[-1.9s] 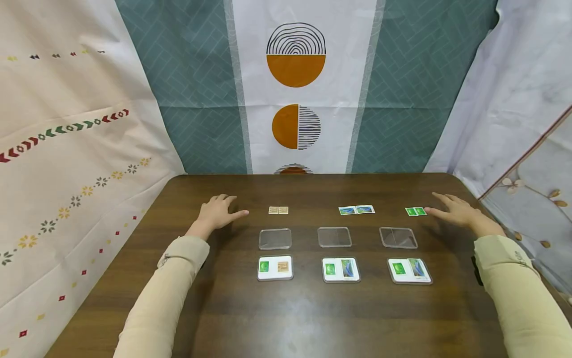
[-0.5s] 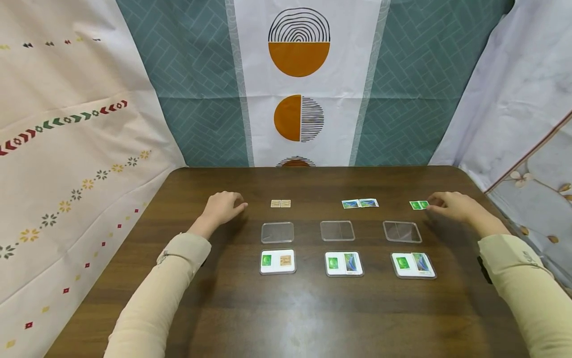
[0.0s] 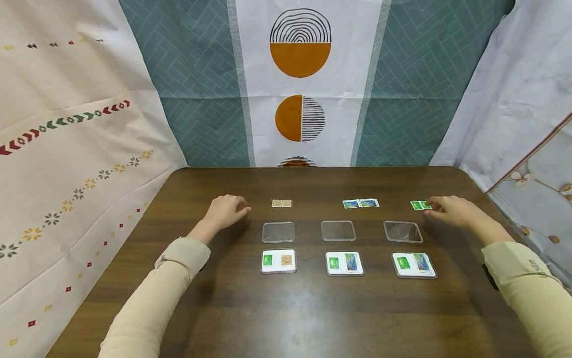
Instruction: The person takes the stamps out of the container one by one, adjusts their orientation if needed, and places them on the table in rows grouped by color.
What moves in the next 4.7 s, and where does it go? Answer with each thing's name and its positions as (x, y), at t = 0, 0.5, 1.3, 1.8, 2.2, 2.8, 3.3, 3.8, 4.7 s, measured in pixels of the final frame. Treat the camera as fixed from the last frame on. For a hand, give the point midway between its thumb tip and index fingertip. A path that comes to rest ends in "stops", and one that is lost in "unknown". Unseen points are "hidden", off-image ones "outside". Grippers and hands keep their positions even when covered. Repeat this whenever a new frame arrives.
left hand: (245, 207) (247, 216) (254, 232) (256, 240) (256, 248) (261, 258) (262, 262) stops
right hand: (424, 210) (418, 217) (406, 230) (389, 236) (374, 241) (346, 249) (322, 257) (297, 253) (273, 255)

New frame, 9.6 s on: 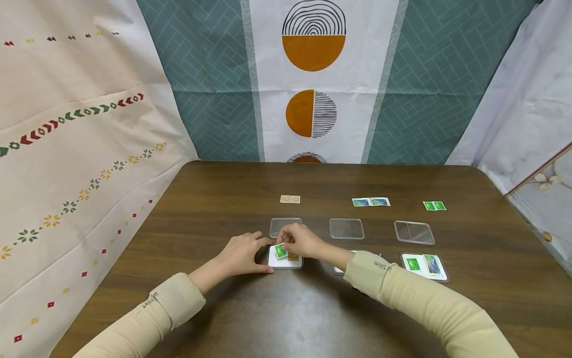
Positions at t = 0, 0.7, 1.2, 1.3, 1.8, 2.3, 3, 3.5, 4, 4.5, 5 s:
green stamp: (281, 252) (292, 253) (305, 253) (308, 253) (319, 253) (330, 259) (359, 257) (376, 249) (392, 230) (404, 210) (416, 200)
right hand: (279, 248) (292, 248) (302, 249) (305, 250) (318, 250) (328, 257) (357, 254) (376, 246) (393, 228) (404, 208) (416, 196)

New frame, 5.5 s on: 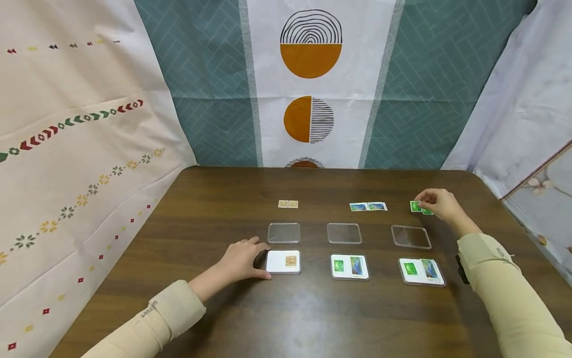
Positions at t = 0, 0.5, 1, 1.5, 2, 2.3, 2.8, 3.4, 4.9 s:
right hand: (417, 204) (415, 205) (416, 206) (416, 205) (417, 205) (419, 206) (424, 206) (425, 207) (391, 219)

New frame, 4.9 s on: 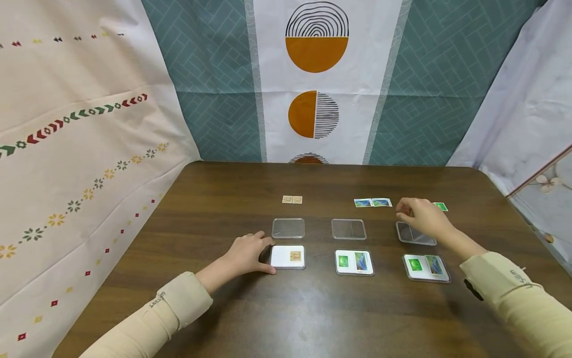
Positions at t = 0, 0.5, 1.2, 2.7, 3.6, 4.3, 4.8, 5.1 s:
right hand: (396, 215) (378, 223) (347, 236) (303, 258) (296, 259) stops

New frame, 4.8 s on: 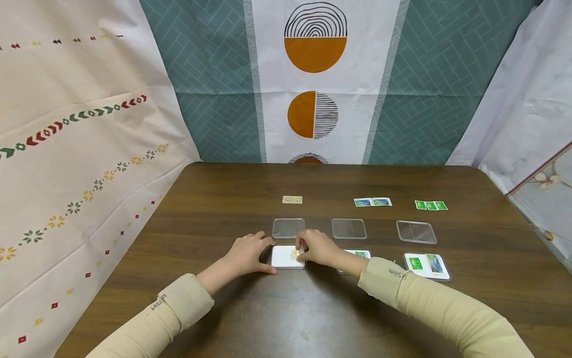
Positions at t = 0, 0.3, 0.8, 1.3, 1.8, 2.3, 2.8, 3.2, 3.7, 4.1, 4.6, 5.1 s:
beige stamp: (295, 254) (296, 253) (294, 255) (295, 254) (297, 248) (303, 240) (311, 225) (313, 214) (311, 199) stops
right hand: (295, 257) (295, 255) (295, 255) (296, 250) (297, 244) (302, 237) (312, 221) (313, 211) (311, 195) stops

